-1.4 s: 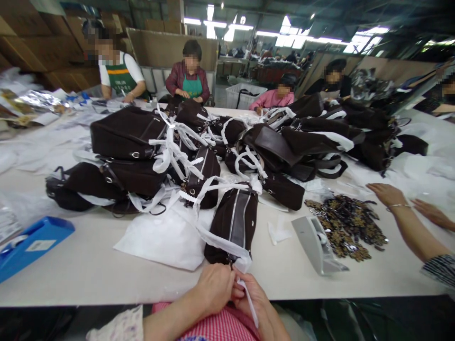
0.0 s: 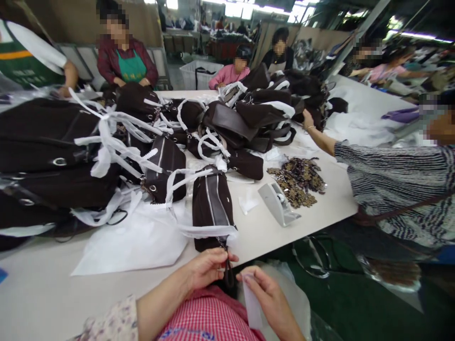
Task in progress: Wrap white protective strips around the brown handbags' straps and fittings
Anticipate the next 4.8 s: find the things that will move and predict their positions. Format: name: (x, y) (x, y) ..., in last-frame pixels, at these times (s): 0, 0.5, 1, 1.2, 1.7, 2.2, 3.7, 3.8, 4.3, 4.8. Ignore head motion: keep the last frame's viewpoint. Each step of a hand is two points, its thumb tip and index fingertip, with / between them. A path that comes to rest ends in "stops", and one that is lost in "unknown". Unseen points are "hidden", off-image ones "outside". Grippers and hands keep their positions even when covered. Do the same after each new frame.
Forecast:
white protective strip: (252, 303) (253, 290) (250, 294) (249, 291) (247, 290) (247, 299) (241, 289) (239, 287) (237, 279) (227, 274)
left hand: (230, 256)/(230, 258) (235, 256)/(234, 257) (237, 254)/(236, 256) (236, 255)/(236, 256) (236, 254)/(236, 256) (237, 255)/(236, 257) (239, 262)/(238, 259) (237, 261)/(236, 257) (233, 254)/(232, 255) (240, 270)/(239, 264)
right hand: (244, 276)/(241, 278) (252, 283)/(251, 275) (251, 292)/(252, 273) (250, 291)/(251, 271) (249, 290)/(250, 271) (245, 284)/(246, 268) (236, 263)/(246, 252) (234, 259)/(245, 250) (233, 252)/(243, 244) (233, 251)/(236, 248)

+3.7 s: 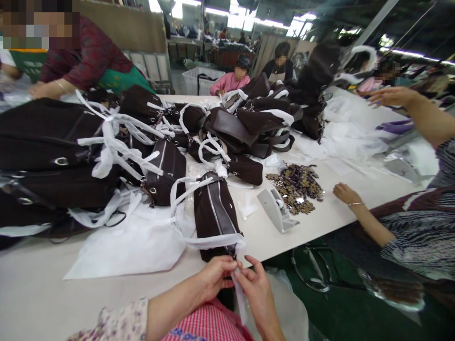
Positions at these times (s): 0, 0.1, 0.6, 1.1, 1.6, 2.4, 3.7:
brown handbag with white-wrapped handles: (216, 214) (216, 214) (215, 214) (214, 216) (210, 218) (203, 222) (207, 223)
white protective strip: (240, 296) (238, 293) (237, 285) (226, 280) (228, 288) hidden (203, 267)
left hand: (239, 267)/(237, 264) (237, 266)/(236, 263) (232, 259)/(231, 260) (239, 276)/(238, 270) (236, 264)/(232, 268) (209, 269)/(215, 268) (195, 273)/(194, 266)
right hand: (235, 269)/(245, 258) (234, 264)/(244, 255) (233, 257)/(243, 249) (233, 256)/(236, 253) (230, 257)/(232, 251) (231, 267)/(204, 262) (199, 274)/(195, 273)

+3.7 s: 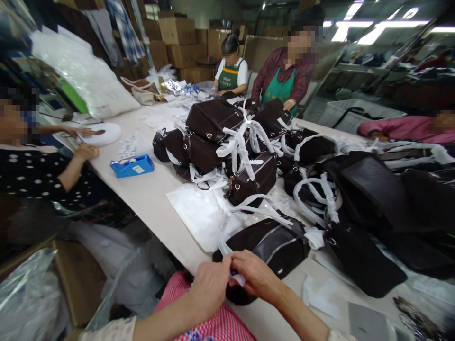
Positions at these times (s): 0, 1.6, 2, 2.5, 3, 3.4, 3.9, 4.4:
brown handbag with white-wrapped handles: (267, 249) (275, 243) (278, 244) (287, 250) (290, 259) (285, 250) (278, 246) (282, 245)
white protective strip: (237, 278) (246, 281) (240, 279) (246, 286) (246, 314) (269, 296) (264, 292) (268, 290)
left hand: (228, 274)/(229, 267) (243, 278)/(235, 274) (262, 277)/(243, 277) (270, 283)/(248, 283) (279, 295)/(258, 289) (269, 296)/(258, 292) (264, 292)/(259, 291) (274, 297)/(261, 291)
right hand: (230, 279)/(228, 274) (246, 282)/(233, 254) outside unknown

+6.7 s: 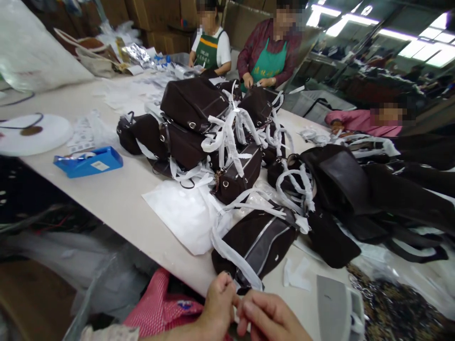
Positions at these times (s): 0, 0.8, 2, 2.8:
white protective strip: (234, 311) hidden (212, 319) (216, 311)
right hand: (242, 291)/(240, 314) (239, 280)/(224, 262) (238, 312)/(228, 295) (240, 298)/(231, 290)

